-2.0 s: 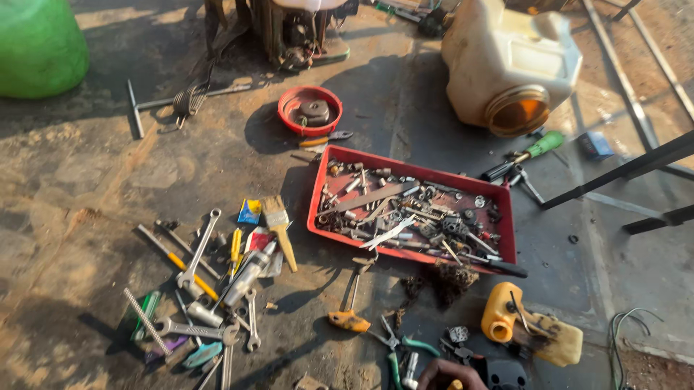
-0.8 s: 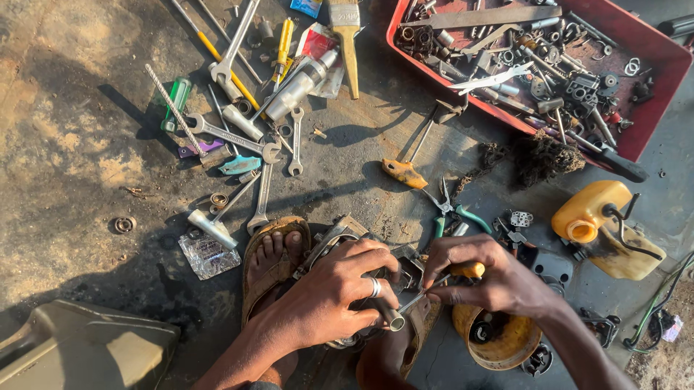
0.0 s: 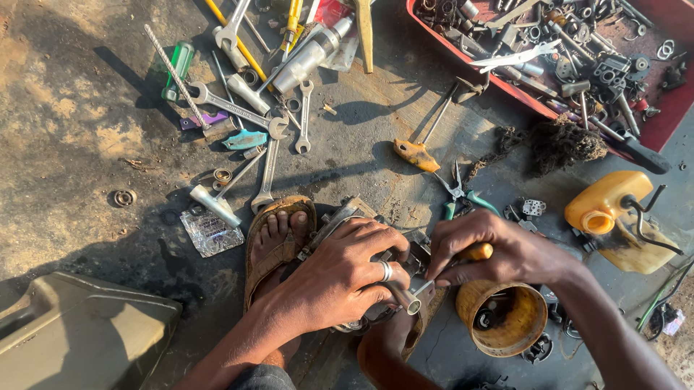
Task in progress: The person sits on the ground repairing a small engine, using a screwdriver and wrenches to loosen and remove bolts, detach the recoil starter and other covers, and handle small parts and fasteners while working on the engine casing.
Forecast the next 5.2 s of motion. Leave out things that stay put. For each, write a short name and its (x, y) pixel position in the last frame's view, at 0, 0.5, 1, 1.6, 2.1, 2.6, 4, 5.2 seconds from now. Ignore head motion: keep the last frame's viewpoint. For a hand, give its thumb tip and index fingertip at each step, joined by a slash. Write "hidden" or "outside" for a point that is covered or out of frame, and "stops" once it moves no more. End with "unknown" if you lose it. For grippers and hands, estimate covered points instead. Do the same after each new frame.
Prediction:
small engine block: (369, 265) (386, 254) (378, 266) (379, 267) (378, 269) (366, 260) (364, 265) (329, 256)
steel tube socket spanner: (406, 299) (393, 280) (399, 294) (397, 299) (396, 301) (399, 305) (398, 302) (369, 260)
short orange T-handle screwdriver: (474, 252) (475, 272) (475, 289) (471, 304) (466, 304) (545, 237) (473, 321) (507, 257)
left hand: (397, 302)/(402, 286) (393, 290)/(394, 226) (387, 298)/(386, 232) (380, 301)/(385, 235) (380, 304)/(390, 238) (383, 311)/(401, 301) (375, 253)/(372, 259) (362, 291)/(378, 262)
right hand: (444, 289)/(431, 281) (423, 261)/(422, 251) (426, 294)/(438, 276) (418, 299)/(432, 284) (416, 308)/(431, 288) (518, 224)/(513, 230) (481, 321)/(461, 309) (506, 257)/(501, 246)

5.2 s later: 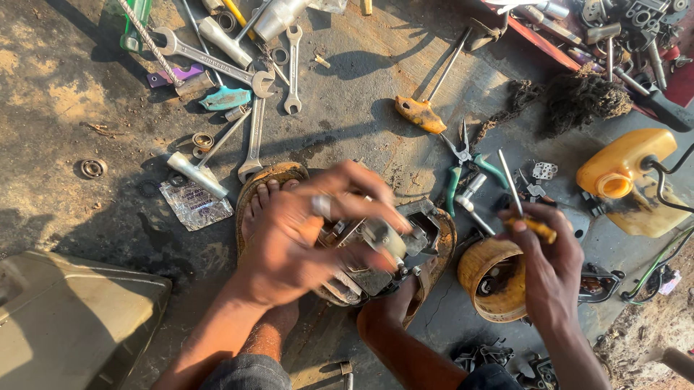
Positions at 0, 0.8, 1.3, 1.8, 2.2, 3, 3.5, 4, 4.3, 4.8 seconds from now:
small engine block: (374, 251) (374, 251) (374, 251) (374, 251) (374, 251) (374, 251) (349, 237) (345, 241) stops
steel tube socket spanner: (384, 238) (305, 169) (247, 152) (237, 157) (241, 139) (239, 150) stops
short orange T-handle screwdriver: (531, 226) (511, 159) (506, 160) stops
left hand: (372, 272)/(389, 236) (302, 167)/(302, 149) (270, 149)/(267, 128) (260, 151)/(248, 142) (251, 148)/(241, 116) (302, 194)/(300, 176) (305, 216)/(302, 195) (319, 234)/(316, 209) (320, 230)/(319, 209) (316, 223)/(321, 209)
right hand: (517, 223)/(512, 211) (493, 170)/(510, 146) unknown

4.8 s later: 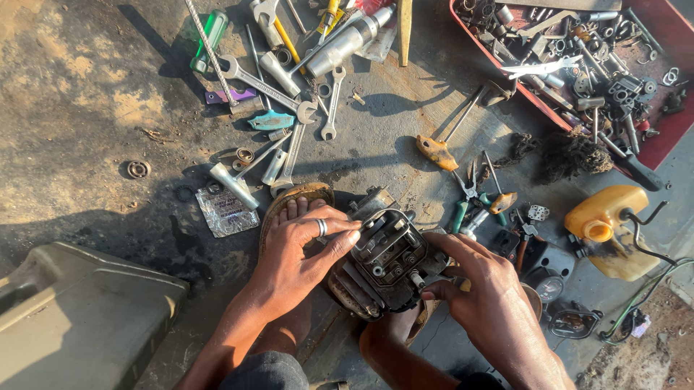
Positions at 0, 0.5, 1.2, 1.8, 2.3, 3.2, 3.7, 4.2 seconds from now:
small engine block: (382, 258) (390, 270) (466, 259) (493, 257) (469, 253) (442, 255) (433, 254) (424, 253)
green-handled needle-nose pliers: (471, 195) (471, 195) (471, 195) (471, 195) (503, 199) (481, 342) (495, 358) (490, 330)
left hand: (356, 240)/(357, 228) (357, 243)/(358, 230) (429, 295)/(433, 211) (424, 294)/(430, 225) (415, 301)/(428, 223) (405, 308)/(429, 220) (408, 309)/(433, 221) (408, 305)/(434, 219)
right hand: (423, 292)/(425, 230) (423, 293)/(426, 235) (530, 238)/(529, 226) (460, 219)/(483, 192) (487, 202)/(512, 186) (467, 309)/(481, 301) (461, 313)/(480, 306) (464, 315)/(475, 300)

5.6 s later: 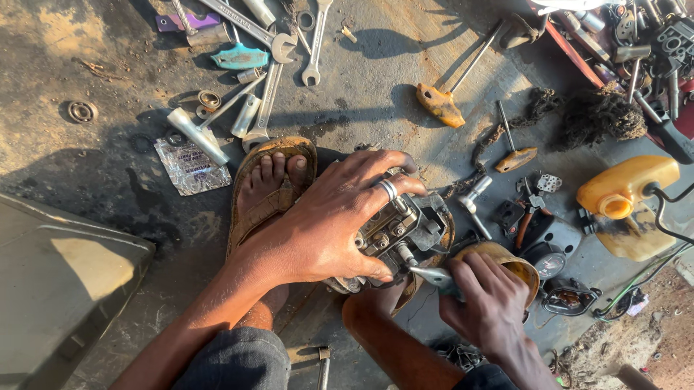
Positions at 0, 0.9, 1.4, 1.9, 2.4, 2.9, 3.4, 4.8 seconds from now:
small engine block: (390, 227) (391, 224) (376, 230) (374, 229) (381, 225) (388, 228) (382, 229) (396, 212)
green-handled needle-nose pliers: (442, 280) (490, 187) (452, 149) stops
left hand: (386, 282)/(421, 185) (387, 280)/(420, 184) (369, 244)/(368, 180) (370, 196)/(366, 163) (358, 211)/(360, 209) (363, 222)/(378, 191) (356, 198)/(366, 190) (321, 316)/(340, 290)
right hand: (455, 290)/(454, 271) (484, 217)/(506, 182) (462, 182)/(473, 144) (455, 209)/(457, 169) (460, 223)/(465, 203) (407, 285)/(443, 223) (372, 289)/(448, 224) (449, 219)/(364, 196)

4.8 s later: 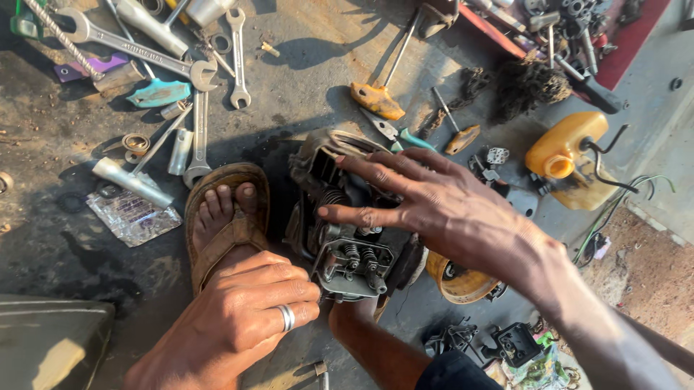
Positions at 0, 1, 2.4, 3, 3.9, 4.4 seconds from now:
small dark cam gear: hidden (463, 275) (380, 320) (361, 314) (342, 330) (362, 309)
left hand: (295, 339)/(310, 309) (310, 331)/(316, 317) (315, 343)/(333, 324) (313, 344)/(326, 322) (321, 326)/(327, 306) (330, 330)/(347, 294)
right hand: (405, 212)/(313, 210) (454, 282)/(464, 262) (392, 332)/(385, 310) (383, 323)/(353, 288) (358, 348)/(348, 328) (366, 334)/(380, 309)

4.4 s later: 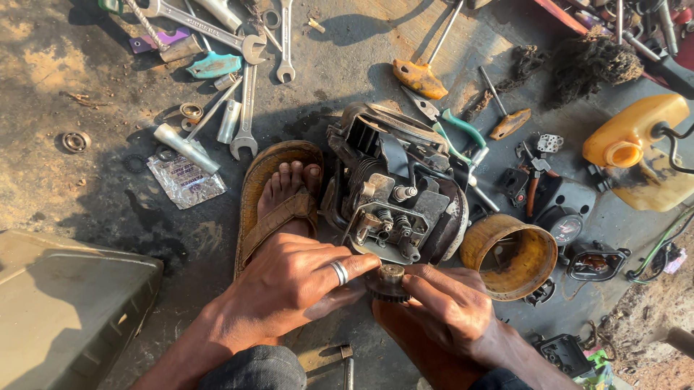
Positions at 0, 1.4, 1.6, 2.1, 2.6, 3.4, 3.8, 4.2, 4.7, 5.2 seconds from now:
small dark cam gear: (390, 283) (391, 274) (386, 271) (367, 271) (366, 269) hidden hidden hidden hidden hidden
left hand: (357, 297)/(375, 262) (351, 285)/(349, 272) (345, 286)/(346, 272) (346, 288)/(341, 278) (345, 291)/(351, 276) (348, 295)/(377, 276) (349, 299)/(368, 274) (335, 317)/(368, 281) (329, 311)/(361, 275) (352, 284)/(361, 274)
right hand: (393, 311)/(409, 282) (405, 277)/(412, 265) (378, 311)/(396, 291) (371, 315)/(370, 277) (373, 296)/(373, 273) (377, 278)/(395, 274) (386, 284)/(389, 274) (384, 289)/(395, 280) (390, 295)/(385, 285) (382, 290)/(380, 295)

